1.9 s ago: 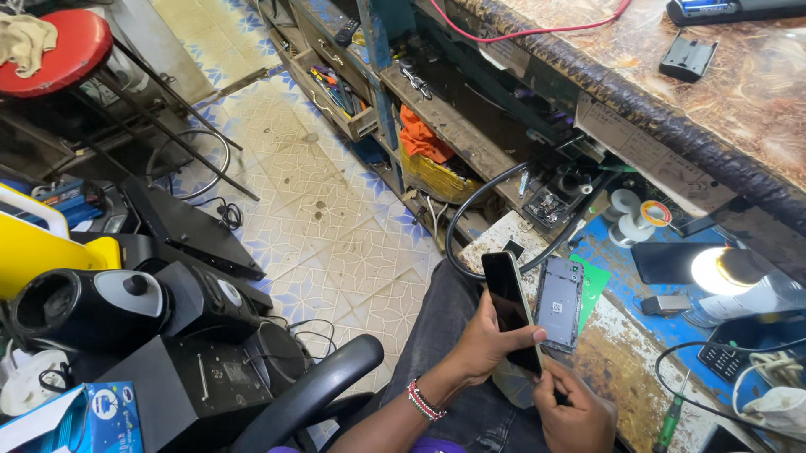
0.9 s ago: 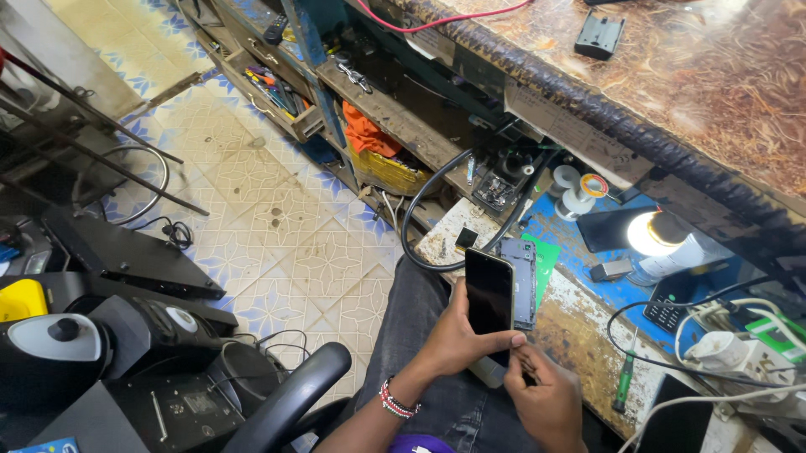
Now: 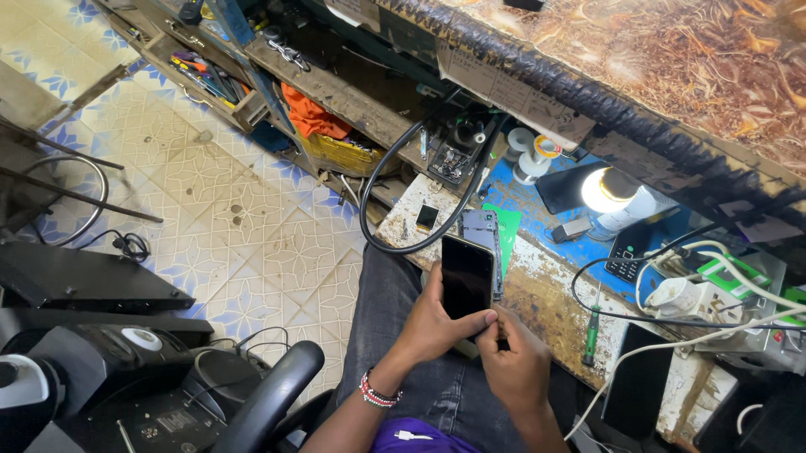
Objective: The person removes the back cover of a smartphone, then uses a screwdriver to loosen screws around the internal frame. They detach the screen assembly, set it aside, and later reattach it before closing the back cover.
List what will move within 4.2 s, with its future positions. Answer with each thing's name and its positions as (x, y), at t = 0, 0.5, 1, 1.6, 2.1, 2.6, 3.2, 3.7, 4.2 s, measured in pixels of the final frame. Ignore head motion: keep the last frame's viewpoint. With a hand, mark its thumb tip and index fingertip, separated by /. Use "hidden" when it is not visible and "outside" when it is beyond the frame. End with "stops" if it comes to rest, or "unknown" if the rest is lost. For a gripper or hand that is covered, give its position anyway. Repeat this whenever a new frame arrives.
smartphone with exposed battery: (469, 286) (462, 287) (487, 296) (542, 313) (552, 326) (530, 285) (496, 296) (498, 291) (486, 298)
left hand: (493, 320)/(469, 279) (490, 317)/(467, 289) (508, 344)/(480, 299) (544, 348)/(526, 290) (539, 366)/(535, 308) (500, 297)/(457, 239) (487, 293)/(513, 295) (489, 300)/(495, 281) (481, 298)/(493, 283)
right hand: (495, 332)/(491, 313) (500, 329)/(497, 300) (520, 316)/(518, 296) (584, 339)/(581, 327) (595, 327)/(573, 317) (557, 339)/(570, 329) (517, 340)/(532, 341) (545, 344)/(555, 344) outside

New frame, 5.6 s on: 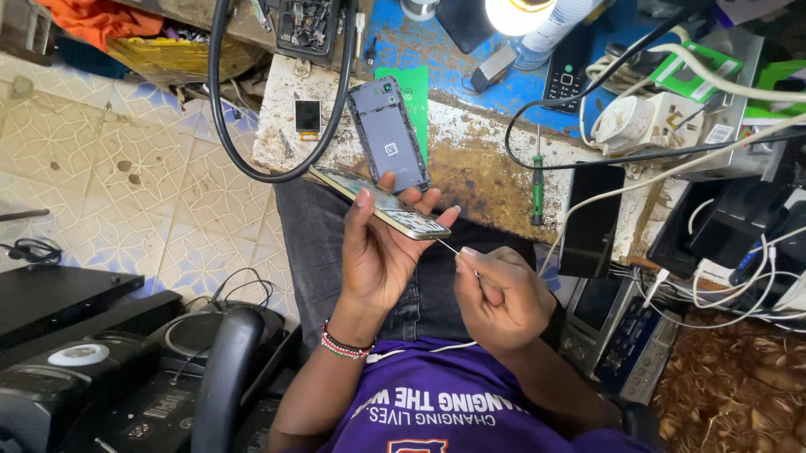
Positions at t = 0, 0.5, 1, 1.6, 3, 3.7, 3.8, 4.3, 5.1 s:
thin metal pin tool: (452, 249) (449, 250) (449, 250) (443, 244) (470, 255) (438, 244) (437, 244) (438, 243) (420, 267)
left hand: (366, 201)/(394, 183) (367, 201)/(393, 185) (372, 204)/(392, 185) (366, 201)/(390, 185) (347, 194)/(371, 182) (367, 201)/(396, 191) (368, 200)/(397, 191) (371, 205)/(392, 191) (377, 214)/(395, 190)
right hand: (462, 263)/(468, 254) (460, 263)/(460, 251) (459, 263)/(458, 253) (462, 257)/(443, 234) (490, 270)/(478, 251) (459, 259)/(446, 239) (460, 259)/(445, 239) (462, 257)/(447, 238) (443, 256)/(425, 243)

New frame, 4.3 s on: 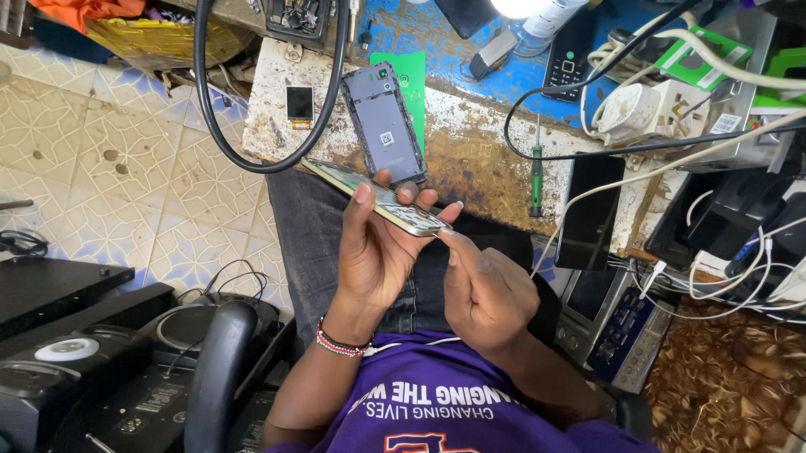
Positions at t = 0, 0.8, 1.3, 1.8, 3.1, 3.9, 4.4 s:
smartphone with exposed battery: (377, 198) (364, 196) (343, 183) (352, 190) (351, 179) (347, 198) (347, 200)
thin metal pin tool: (438, 235) (418, 259) (408, 272) (401, 271) (408, 277) (409, 266) (411, 267)
left hand: (367, 195)/(389, 180) (373, 204)/(392, 179) (329, 189)/(391, 137) (325, 182)/(392, 149) (329, 202)/(399, 145) (340, 213)/(381, 152) (345, 215)/(380, 152)
right hand: (462, 250)/(447, 229) (442, 248)/(424, 234) (427, 298)/(419, 291) (414, 300)/(411, 284) (411, 295)/(413, 273) (420, 286)/(428, 275) (421, 287)/(429, 272)

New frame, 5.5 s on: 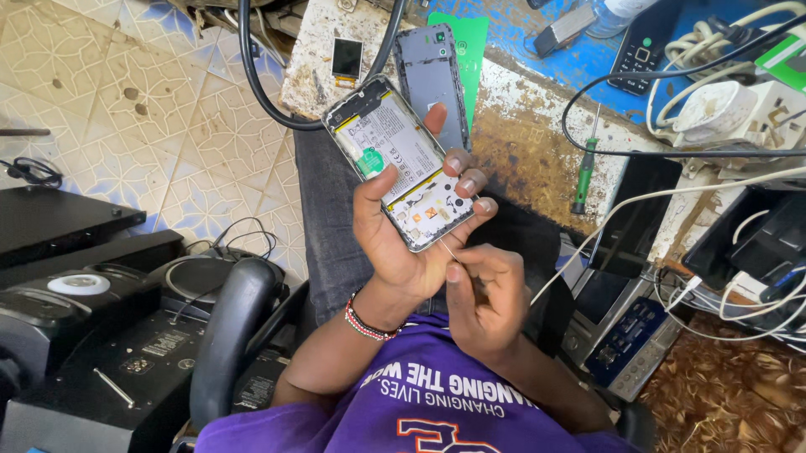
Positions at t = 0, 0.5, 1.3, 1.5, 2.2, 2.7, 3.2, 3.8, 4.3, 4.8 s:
smartphone with exposed battery: (398, 164) (398, 166) (379, 168) (377, 167) (333, 147) (364, 158) (320, 178) (372, 155) (408, 168) (411, 171)
gray-purple phone back cover: (431, 87) (431, 87) (431, 87) (431, 87) (431, 87) (431, 87) (431, 87) (450, 99) (495, 126) (510, 126)
thin metal pin tool: (448, 249) (448, 246) (449, 242) (448, 242) (485, 288) outside hidden hidden hidden hidden
green card: (462, 59) (462, 59) (462, 59) (462, 59) (462, 59) (462, 59) (462, 59) (479, 59) (520, 90) (507, 111)
left hand: (392, 179)/(442, 121) (400, 182)/(441, 123) (390, 182)/(412, 120) (391, 183)/(413, 121) (335, 164)/(368, 98) (367, 191)/(404, 128) (352, 206)/(355, 156) (397, 185)/(410, 140) (427, 196)/(445, 156) (434, 202)/(448, 163)
right hand: (458, 279)/(468, 261) (458, 272)/(465, 262) (457, 266)/(455, 271) (455, 265)/(454, 272) (516, 314)/(502, 311) outside (691, 264)/(677, 247) (448, 189)/(487, 130) (480, 208)/(534, 153) (501, 203)/(560, 153)

